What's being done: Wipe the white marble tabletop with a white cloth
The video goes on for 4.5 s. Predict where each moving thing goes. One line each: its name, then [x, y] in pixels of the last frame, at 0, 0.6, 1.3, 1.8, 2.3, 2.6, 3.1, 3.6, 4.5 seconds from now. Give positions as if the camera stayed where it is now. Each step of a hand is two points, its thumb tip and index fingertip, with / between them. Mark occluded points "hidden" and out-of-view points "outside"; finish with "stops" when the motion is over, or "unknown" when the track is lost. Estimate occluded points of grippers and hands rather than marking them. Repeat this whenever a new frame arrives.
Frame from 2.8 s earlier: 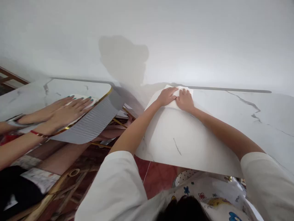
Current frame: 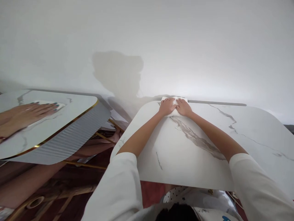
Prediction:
white cloth: [175, 106] [181, 109] [179, 139] [178, 157] [181, 159] [186, 159] [192, 158] [188, 126] [186, 110]
left hand: [175, 105]/[176, 100] [179, 109]/[181, 103] [177, 140]/[178, 127] [177, 157]/[178, 139] [180, 155]/[180, 140] [186, 154]/[185, 140] [192, 153]/[190, 138] [189, 124]/[188, 116] [186, 108]/[187, 103]
right hand: [178, 105]/[176, 101] [183, 109]/[182, 103] [181, 140]/[181, 128] [183, 155]/[181, 140] [186, 158]/[184, 141] [192, 157]/[188, 142] [195, 155]/[192, 140] [192, 125]/[189, 115] [189, 106]/[187, 103]

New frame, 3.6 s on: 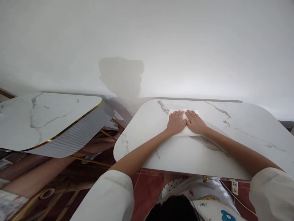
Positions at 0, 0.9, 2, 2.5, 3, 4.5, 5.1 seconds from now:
white cloth: [185, 122] [183, 107] [191, 105] [192, 115] [190, 145] [202, 128] [199, 112]
left hand: [185, 119]/[185, 112] [183, 105]/[184, 101] [189, 104]/[190, 99] [191, 114]/[192, 108] [191, 140]/[189, 129] [203, 125]/[203, 118] [199, 109]/[200, 106]
right hand: [188, 120]/[185, 112] [186, 103]/[184, 101] [193, 102]/[190, 100] [195, 112]/[193, 107] [196, 139]/[193, 129] [207, 124]/[203, 118] [203, 108]/[199, 106]

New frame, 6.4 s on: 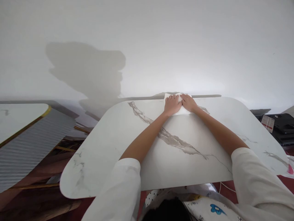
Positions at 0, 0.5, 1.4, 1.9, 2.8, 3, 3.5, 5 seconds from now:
white cloth: [179, 104] [181, 108] [186, 132] [186, 155] [197, 151] [196, 140] [192, 118] [193, 105]
left hand: [180, 101]/[180, 98] [182, 106]/[181, 101] [186, 131]/[186, 120] [188, 154]/[187, 138] [198, 151]/[198, 135] [197, 140]/[196, 127] [194, 115]/[194, 109] [195, 103]/[194, 99]
right hand: [183, 99]/[179, 97] [185, 103]/[181, 99] [190, 128]/[188, 119] [192, 150]/[188, 136] [202, 146]/[198, 134] [201, 136]/[197, 126] [197, 112]/[193, 107] [196, 101]/[193, 97]

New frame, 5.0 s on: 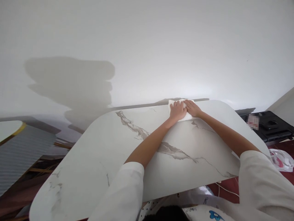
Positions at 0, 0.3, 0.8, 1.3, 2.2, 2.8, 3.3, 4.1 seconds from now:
white cloth: [183, 110] [187, 114] [194, 128] [200, 143] [216, 155] [205, 131] [198, 117] [193, 108]
left hand: [185, 108]/[184, 104] [189, 112]/[188, 107] [196, 126]/[195, 119] [202, 143]/[200, 131] [220, 154]/[215, 139] [208, 129]/[205, 119] [202, 114]/[199, 109] [196, 104]/[194, 101]
right hand: [186, 106]/[182, 102] [190, 110]/[187, 106] [198, 123]/[194, 116] [204, 139]/[200, 128] [220, 150]/[213, 136] [208, 125]/[203, 118] [202, 112]/[196, 107] [196, 103]/[192, 100]

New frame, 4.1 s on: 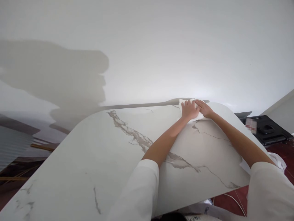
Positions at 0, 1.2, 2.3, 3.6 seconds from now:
white cloth: [193, 110] [203, 122] [225, 162] [213, 124]
left hand: [197, 106]/[194, 103] [209, 120]/[205, 113] [237, 164]/[225, 144] [222, 122]/[217, 116]
right hand: [197, 105]/[192, 101] [208, 118]/[202, 112] [232, 159]/[223, 143] [219, 119]/[213, 113]

